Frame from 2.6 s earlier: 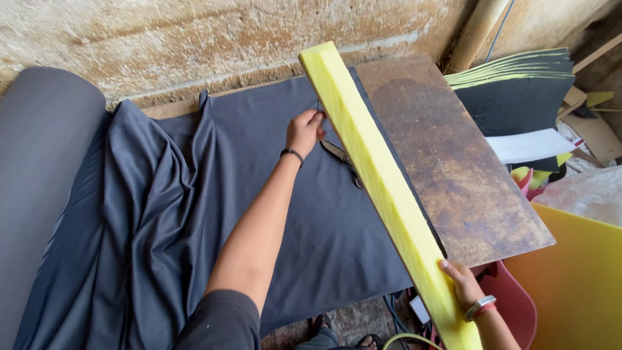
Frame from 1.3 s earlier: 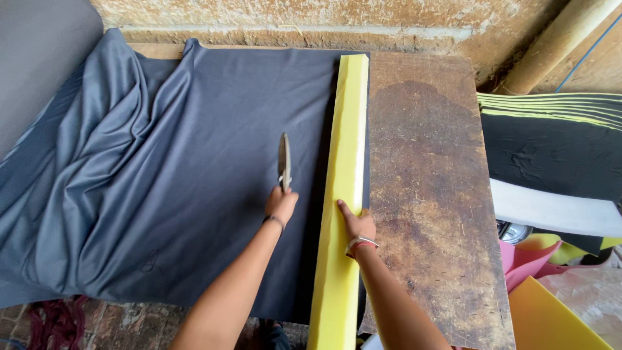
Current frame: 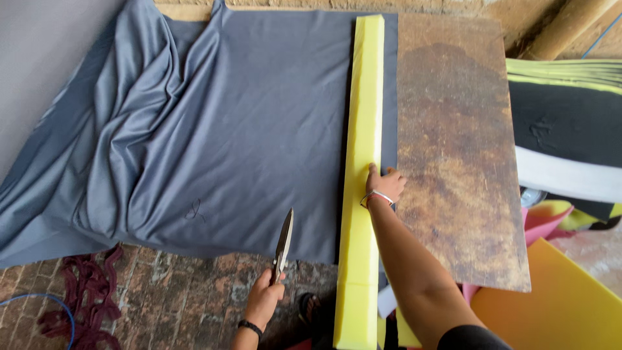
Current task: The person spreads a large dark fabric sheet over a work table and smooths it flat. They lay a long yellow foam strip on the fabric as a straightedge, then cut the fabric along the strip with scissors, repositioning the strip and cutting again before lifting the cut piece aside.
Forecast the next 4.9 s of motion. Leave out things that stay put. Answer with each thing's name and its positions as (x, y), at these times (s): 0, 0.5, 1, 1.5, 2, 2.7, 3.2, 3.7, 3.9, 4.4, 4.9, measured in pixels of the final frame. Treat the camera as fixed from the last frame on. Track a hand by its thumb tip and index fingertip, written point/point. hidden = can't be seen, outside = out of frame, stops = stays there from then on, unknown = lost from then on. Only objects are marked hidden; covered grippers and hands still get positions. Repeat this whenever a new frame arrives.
large metal scissors: (280, 258) (312, 250) (332, 256) (337, 294) (352, 296) (408, 283) (406, 260) (416, 311) (431, 312) (395, 322) (382, 333)
large dark grey fabric sheet: (224, 136) (224, 136) (224, 136) (224, 136) (224, 136) (224, 136) (224, 136) (297, 206) (295, 211) (292, 222) (284, 223)
left hand: (281, 285)/(284, 279) (313, 290)/(316, 278) (363, 271)/(357, 268) (356, 292)/(359, 294) (374, 301)/(378, 294) (413, 312)/(404, 303) (346, 331)/(347, 326) (383, 345)/(355, 331) (380, 319)/(366, 322) outside/(370, 349) outside
right hand: (373, 166)/(391, 170) (406, 234)/(395, 223) (404, 296)/(387, 259) outside/(389, 306) (400, 320)/(396, 305) (433, 315)/(437, 322) (414, 289)/(425, 265) (447, 333)/(451, 318) (465, 339)/(472, 327) outside/(433, 346) outside

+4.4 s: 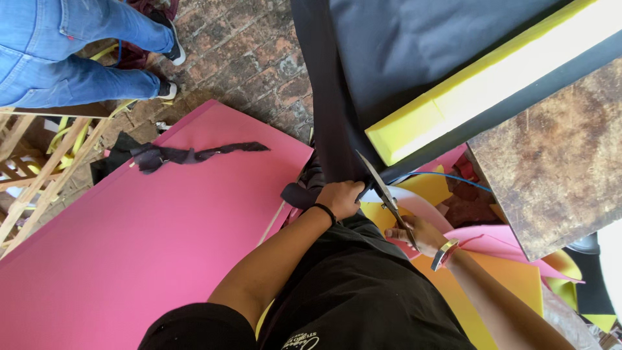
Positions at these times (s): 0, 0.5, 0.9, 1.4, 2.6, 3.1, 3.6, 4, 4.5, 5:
large metal scissors: (389, 200) (374, 195) (350, 178) (330, 171) (327, 149) (334, 138) (349, 128) (369, 105) (399, 84) (387, 114)
large dark grey fabric sheet: (398, 53) (416, 12) outside outside outside outside outside outside outside outside
left hand: (359, 202)/(357, 192) (342, 209)/(349, 199) (302, 208)/(313, 200) (282, 190)/(290, 182) (263, 193)/(270, 188) (262, 188)/(272, 183) (264, 189)/(272, 184) (261, 181)/(267, 176) (288, 145)/(292, 139) (395, 51)/(428, 25)
right hand: (389, 233)/(398, 237) (366, 219)/(375, 229) (336, 202)/(345, 209) (307, 188)/(312, 188) (298, 154)/(296, 159) (305, 139)/(305, 142) (320, 127)/(315, 139) (347, 99)/(341, 118) (375, 72)/(361, 95) (352, 115)/(345, 125)

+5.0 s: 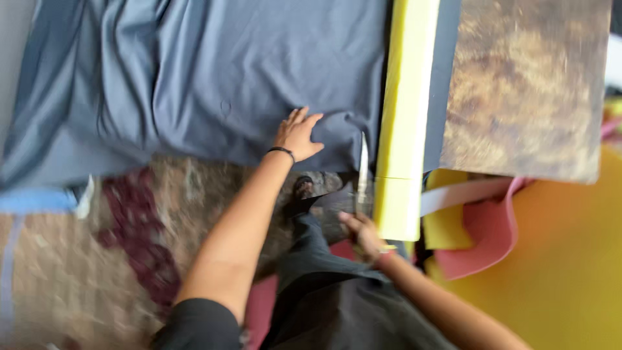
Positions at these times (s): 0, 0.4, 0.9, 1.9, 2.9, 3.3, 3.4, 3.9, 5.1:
large metal scissors: (362, 187) (365, 223) (363, 209) (370, 120) (373, 42) (373, 12) outside outside outside
left hand: (320, 152)/(319, 119) (331, 170)/(336, 113) (327, 175)/(336, 117) (324, 159)/(337, 105) (329, 26)/outside (331, 11)/outside (331, 7)/outside outside outside
right hand: (344, 215)/(347, 223) (344, 246)/(354, 253) (342, 231)/(355, 247) (352, 147)/(358, 162) (355, 73)/(365, 96) (355, 41)/(361, 66) (353, 32)/(360, 58) (355, 4)/(366, 32) outside

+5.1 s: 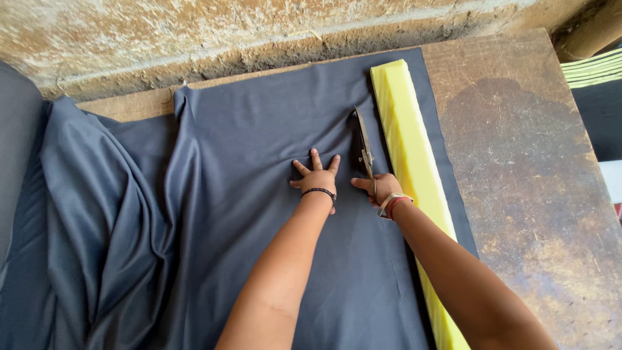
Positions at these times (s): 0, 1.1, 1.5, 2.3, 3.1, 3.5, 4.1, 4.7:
long yellow foam strip: (428, 209) (428, 209) (428, 209) (428, 209) (489, 283) (537, 343) (454, 263) outside
large metal scissors: (366, 157) (355, 96) (351, 74) (573, 302) stops
narrow dark grey fabric strip: hidden hidden hidden (471, 293) (430, 288) (440, 288) outside (483, 297)
left hand: (331, 214)/(338, 155) (326, 200)/(338, 152) (332, 213)/(338, 151) (337, 232)/(342, 187) outside outside unknown
right hand: (350, 178)/(367, 193) (338, 109)/(354, 121) (337, 92)/(350, 105) outside outside outside outside outside

